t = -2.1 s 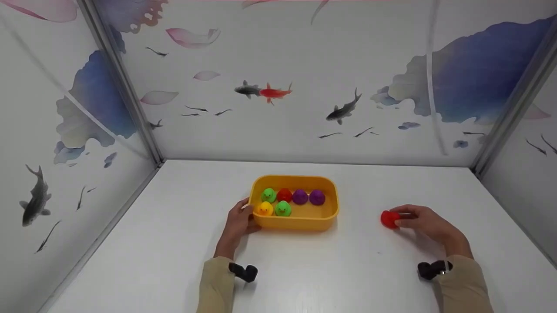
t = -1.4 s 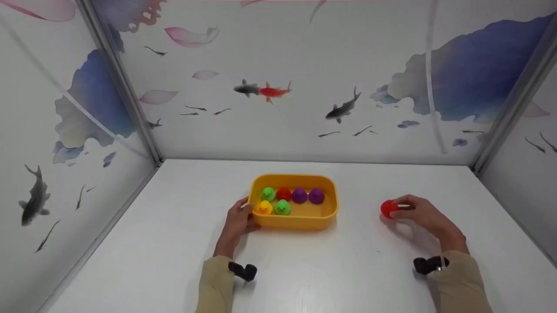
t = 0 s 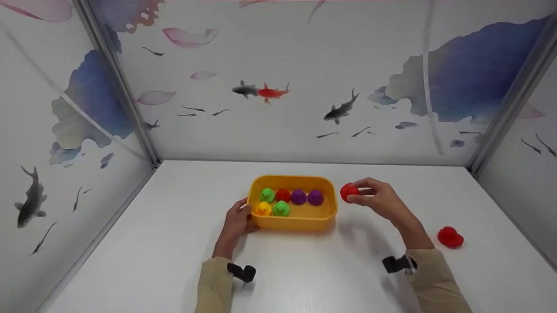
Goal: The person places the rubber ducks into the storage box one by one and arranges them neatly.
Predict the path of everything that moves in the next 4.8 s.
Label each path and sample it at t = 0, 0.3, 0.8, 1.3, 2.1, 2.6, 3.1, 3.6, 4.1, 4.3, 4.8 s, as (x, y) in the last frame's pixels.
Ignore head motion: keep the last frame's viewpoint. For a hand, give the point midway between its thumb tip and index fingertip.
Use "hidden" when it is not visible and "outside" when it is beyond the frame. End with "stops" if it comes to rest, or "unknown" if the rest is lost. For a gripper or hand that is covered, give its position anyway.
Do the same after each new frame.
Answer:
red rubber duck: (349, 192) (334, 196) (315, 197) (308, 201) (300, 209) stops
right hand: (352, 192) (337, 195) (318, 198) (311, 201) (302, 207) (299, 211) (304, 201) (315, 190) (349, 193) (365, 194) (400, 197)

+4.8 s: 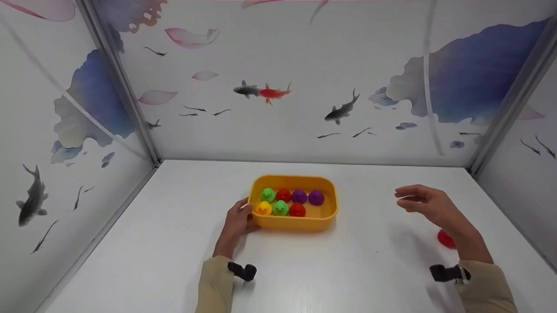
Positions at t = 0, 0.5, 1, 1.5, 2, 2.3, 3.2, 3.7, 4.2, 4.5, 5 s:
red rubber duck: (446, 239) (446, 239) (446, 239) (451, 238) (451, 237) (448, 233) (435, 209) (411, 206) (389, 206) (377, 201) (348, 197)
right hand: (401, 197) (444, 203) (449, 222) (449, 230) (447, 231) (446, 227) (434, 205) (413, 201) (391, 200) (379, 196) (351, 193)

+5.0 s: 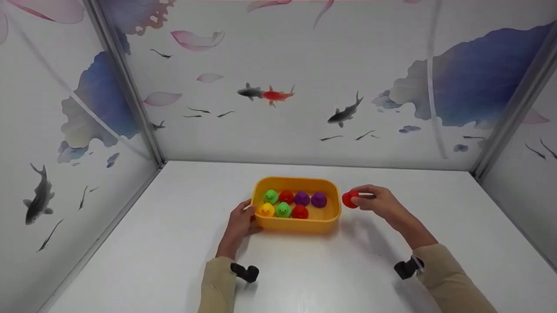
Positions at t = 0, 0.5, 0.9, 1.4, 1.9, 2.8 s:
red rubber duck: (351, 199) (329, 203) (325, 204) (323, 210) stops
right hand: (354, 195) (331, 200) (327, 201) (326, 207) stops

